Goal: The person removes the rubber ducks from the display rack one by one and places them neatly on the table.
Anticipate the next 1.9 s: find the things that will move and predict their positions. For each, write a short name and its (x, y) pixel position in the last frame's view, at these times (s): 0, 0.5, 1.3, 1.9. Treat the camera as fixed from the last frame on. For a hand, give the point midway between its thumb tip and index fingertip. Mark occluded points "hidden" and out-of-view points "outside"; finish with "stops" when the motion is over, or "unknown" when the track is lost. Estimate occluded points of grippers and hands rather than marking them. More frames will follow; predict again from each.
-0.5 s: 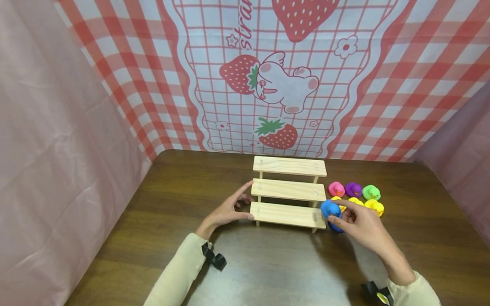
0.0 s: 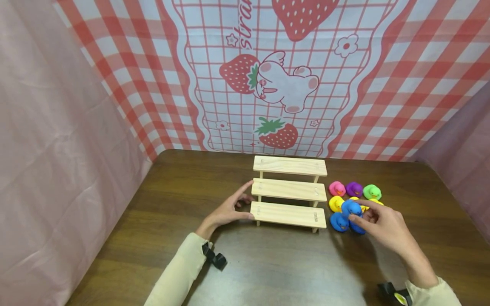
blue rubber duck: (351, 209) (373, 211) (381, 222) (380, 225)
right hand: (354, 209) (375, 210) (384, 220) (382, 225)

